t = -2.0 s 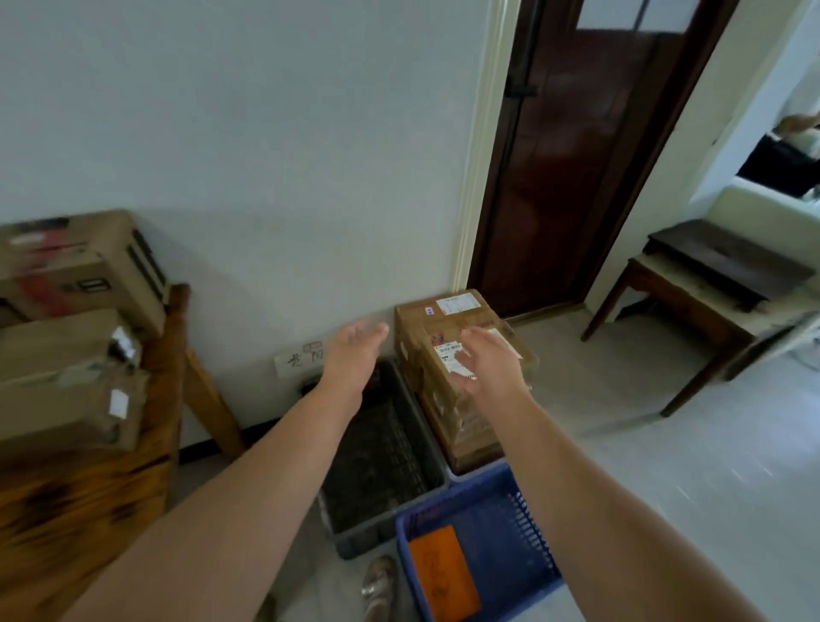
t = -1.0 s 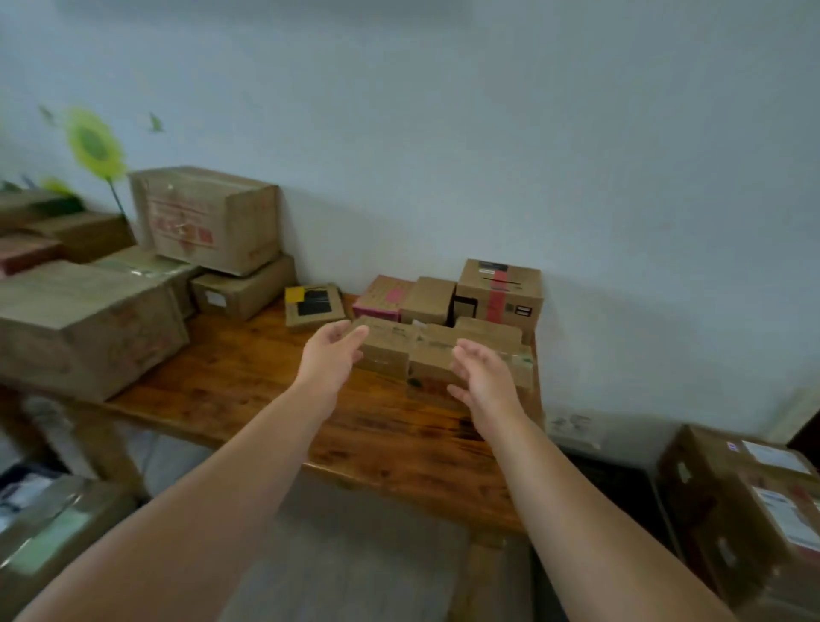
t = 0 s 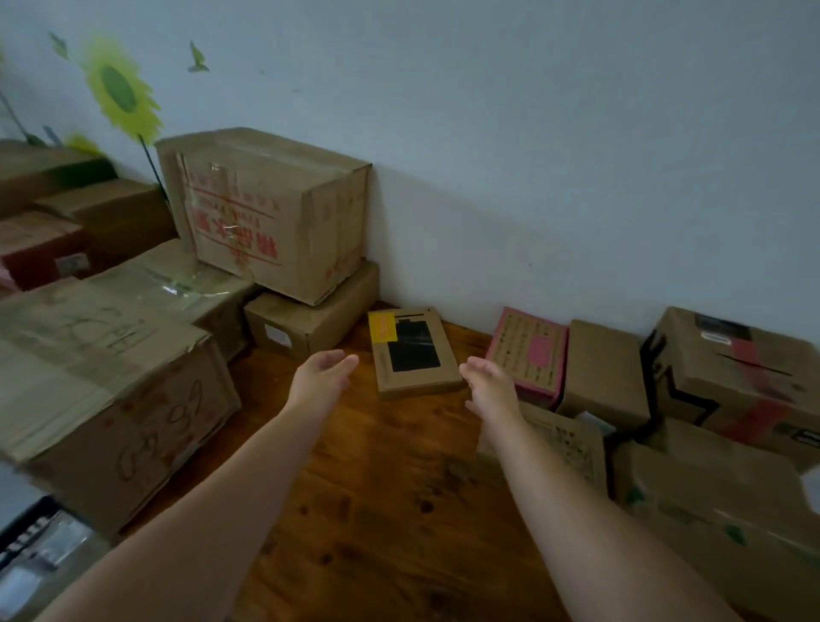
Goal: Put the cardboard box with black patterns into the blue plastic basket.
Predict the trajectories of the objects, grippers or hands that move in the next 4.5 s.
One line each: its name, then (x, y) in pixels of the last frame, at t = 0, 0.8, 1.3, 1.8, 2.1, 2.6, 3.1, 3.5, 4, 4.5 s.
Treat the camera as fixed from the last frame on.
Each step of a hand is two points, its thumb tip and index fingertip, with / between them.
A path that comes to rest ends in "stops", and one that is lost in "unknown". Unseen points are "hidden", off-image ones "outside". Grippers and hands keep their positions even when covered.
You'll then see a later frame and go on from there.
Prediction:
flat cardboard box with black tablet picture and yellow sticker: (413, 350) (409, 346) (403, 315) (415, 309) (395, 300) (390, 303) (408, 319) (411, 319) (433, 340) (718, 581)
left hand: (354, 354)/(341, 347) (381, 367)/(378, 365) (362, 325)/(358, 308) (345, 324)/(352, 315) (397, 270)/(386, 277) (388, 276)/(378, 273) (363, 268)/(370, 269) (366, 290)/(368, 289) (388, 331)/(389, 325) (639, 548)/(625, 515)
right hand: (463, 362)/(467, 354) (436, 384)/(460, 366) (429, 358)/(446, 357) (432, 346)/(456, 338) (406, 342)/(427, 307) (389, 346)/(409, 319) (441, 323)/(444, 320) (443, 319)/(445, 323) (468, 353)/(471, 352) outside

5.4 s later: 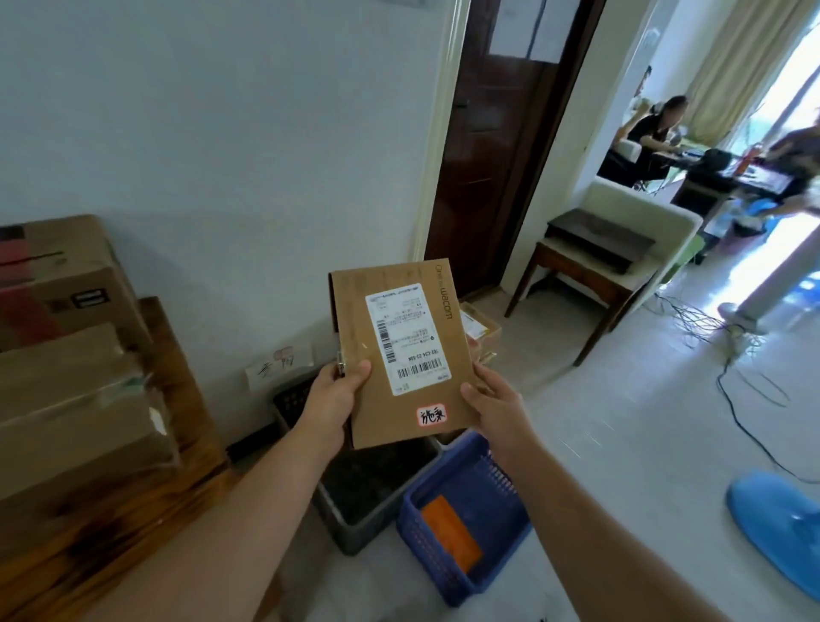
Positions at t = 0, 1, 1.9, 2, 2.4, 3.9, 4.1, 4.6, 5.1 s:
flat cardboard box with black tablet picture and yellow sticker: (402, 353) (433, 240) (406, 298) stops
left hand: (367, 359)/(363, 357) (423, 253)/(414, 258) (390, 322)/(388, 323) (390, 323)/(386, 325) (390, 309)/(381, 314) (106, 393)/(81, 384) outside outside outside
right hand: (459, 387)/(462, 363) (470, 250)/(462, 246) (438, 299)/(428, 288) (438, 300)/(430, 290) (448, 294)/(433, 283) (279, 324)/(262, 304) (192, 380)/(184, 353) (126, 391)/(143, 361) (116, 294)/(146, 265)

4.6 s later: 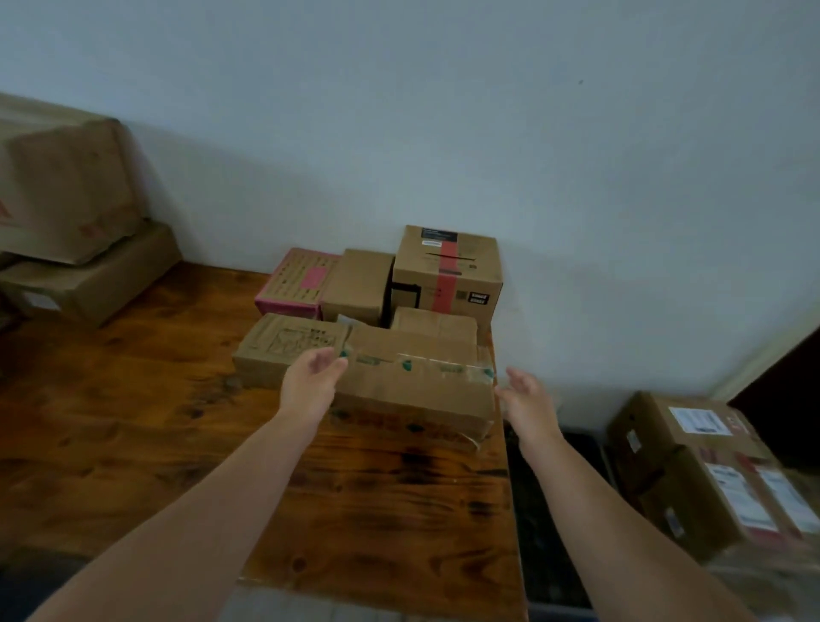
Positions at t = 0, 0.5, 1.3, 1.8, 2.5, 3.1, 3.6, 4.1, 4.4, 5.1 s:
cardboard box with black patterns and red stripe: (446, 276) (446, 276) (463, 265) (451, 270) (444, 263) (432, 306) (433, 301) (469, 327) (624, 414) outside
left hand: (340, 354)/(332, 347) (394, 275)/(382, 269) (422, 262)/(410, 254) (378, 255)/(368, 236) (349, 264)/(347, 260) (354, 269)/(350, 242) (333, 264)/(336, 260) (366, 275)/(369, 266) (528, 344)/(533, 326) outside
right hand: (496, 383)/(507, 365) (497, 304)/(519, 290) (484, 295)/(507, 271) (470, 282)/(503, 254) (473, 279)/(506, 240) (536, 227)/(493, 262) (491, 288)/(507, 288) (539, 345)/(559, 333) (737, 477)/(771, 456) outside

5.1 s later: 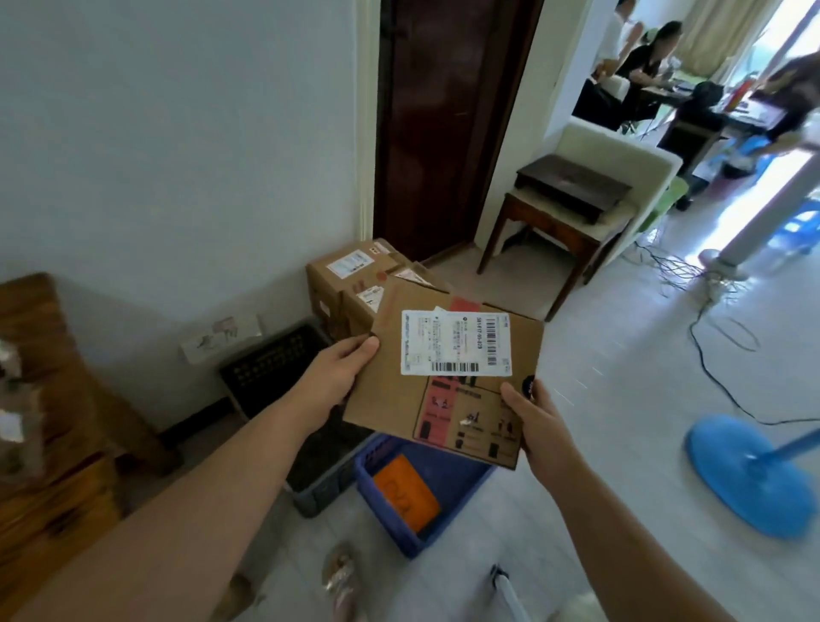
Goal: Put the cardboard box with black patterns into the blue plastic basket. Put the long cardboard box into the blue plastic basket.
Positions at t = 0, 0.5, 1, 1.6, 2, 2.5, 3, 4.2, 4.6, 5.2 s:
cardboard box with black patterns and red stripe: (445, 375) (473, 367) (468, 420) (461, 436) (455, 415) stops
long cardboard box with green-printed tape: (18, 436) (18, 436) (18, 436) (18, 436) (18, 436) (18, 436) (18, 436) (92, 390) (97, 394) (125, 413)
left hand: (376, 334)/(380, 333) (442, 328)/(442, 335) (445, 386)/(445, 386) (440, 414)/(432, 403) (441, 379)/(436, 376) (436, 320)/(430, 317) (296, 294)/(283, 278) outside outside outside
right hand: (497, 389)/(503, 371) (501, 386)/(506, 383) (484, 436)/(490, 439) (473, 450)/(480, 450) (487, 415)/(492, 416) (493, 366)/(506, 367) (404, 305)/(417, 288) outside outside outside

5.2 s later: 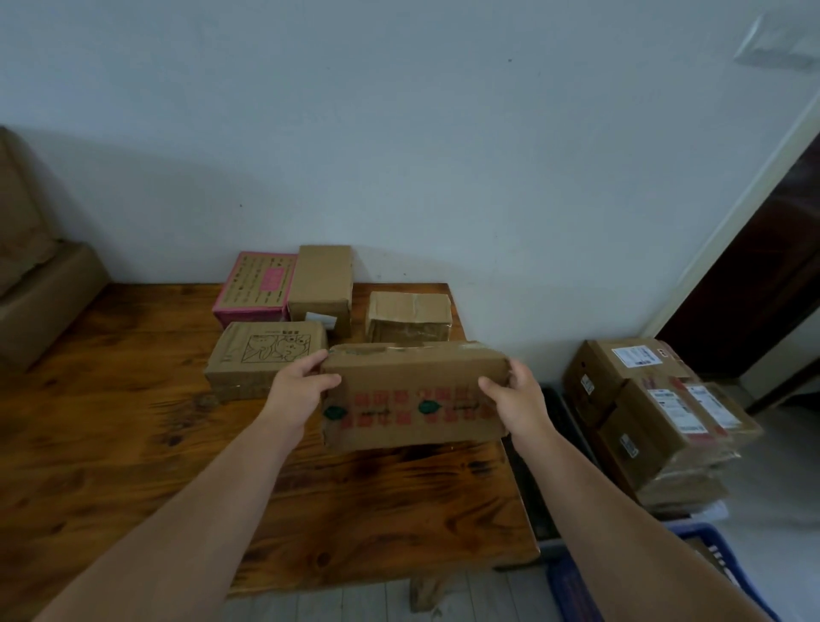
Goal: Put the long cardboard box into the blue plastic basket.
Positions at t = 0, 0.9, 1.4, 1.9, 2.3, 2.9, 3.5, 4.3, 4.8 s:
long cardboard box with green-printed tape: (415, 395) (411, 344) (401, 362) (465, 366) (583, 419) (793, 509) (748, 571) (659, 609) (639, 614)
left hand: (336, 378)/(325, 350) (333, 342)/(331, 332) (310, 313)/(300, 328) (383, 336)/(369, 326) (507, 365)/(494, 352) (718, 425)/(707, 427) (712, 490)/(705, 497) (640, 543)/(633, 545) (623, 552)/(610, 542)
right hand: (480, 377)/(491, 359) (490, 317)/(489, 336) (483, 346)/(482, 336) (560, 365)/(555, 355) (696, 444)/(702, 432) outside outside outside outside

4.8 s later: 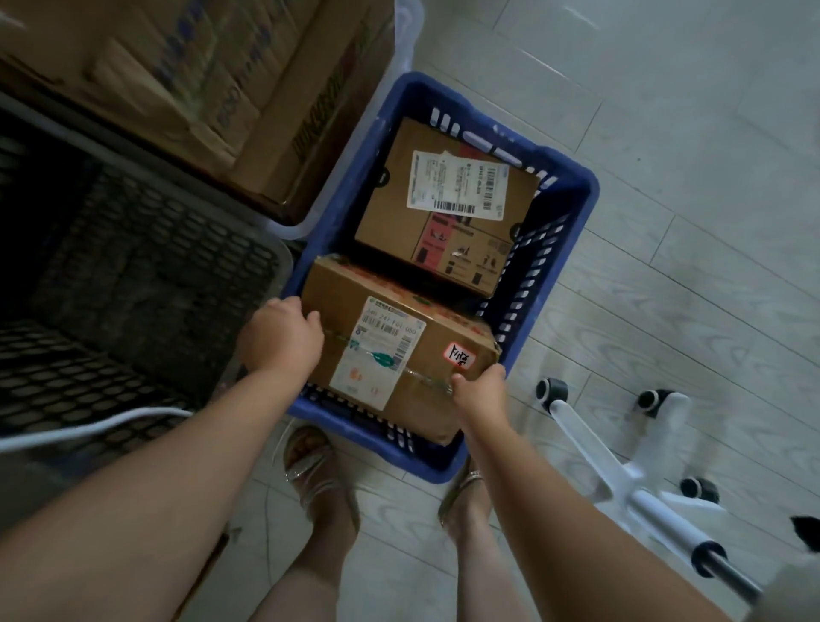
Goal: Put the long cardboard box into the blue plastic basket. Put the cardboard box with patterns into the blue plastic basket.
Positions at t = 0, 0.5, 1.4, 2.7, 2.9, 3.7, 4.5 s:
left hand: (308, 305)/(289, 299) (324, 321)/(305, 310) (320, 335)/(312, 308) unknown
right hand: (459, 373)/(476, 369) (451, 368)/(476, 359) (478, 384)/(475, 355) unknown

